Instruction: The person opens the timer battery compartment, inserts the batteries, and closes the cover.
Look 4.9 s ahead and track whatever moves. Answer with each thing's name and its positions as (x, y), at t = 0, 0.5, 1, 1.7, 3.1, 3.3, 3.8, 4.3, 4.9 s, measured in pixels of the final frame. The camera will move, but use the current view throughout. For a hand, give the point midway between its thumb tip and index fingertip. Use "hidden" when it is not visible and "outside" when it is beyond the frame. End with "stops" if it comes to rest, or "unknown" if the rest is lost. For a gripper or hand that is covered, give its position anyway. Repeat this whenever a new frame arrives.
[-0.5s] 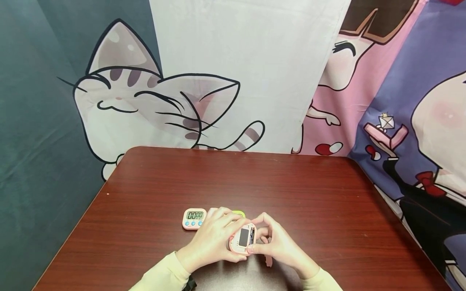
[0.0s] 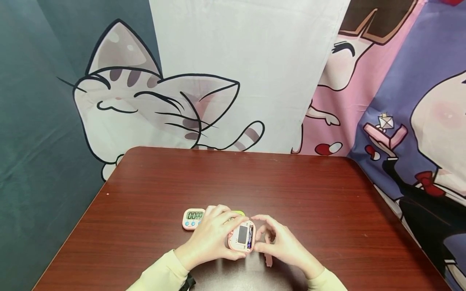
pink digital timer: (242, 236) (239, 231) (239, 231) (239, 233) (243, 241) (243, 237) (246, 230) (250, 236) (252, 232)
pink battery cover: (269, 259) (269, 259) (268, 255) (257, 238) (252, 240) (252, 237) (254, 231) (255, 238) hidden
right hand: (251, 237) (259, 248) (266, 255) (256, 234) (249, 239) (250, 234) (249, 237) (248, 239) (251, 236)

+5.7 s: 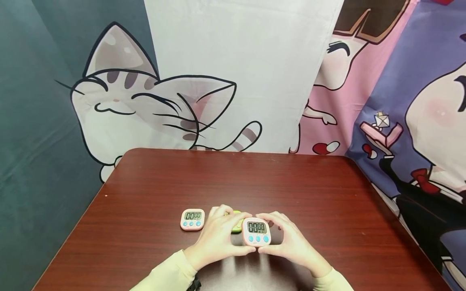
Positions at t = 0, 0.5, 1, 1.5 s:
pink digital timer: (256, 231) (265, 222) stops
left hand: (253, 236) (260, 228) stops
right hand: (257, 235) (267, 226) stops

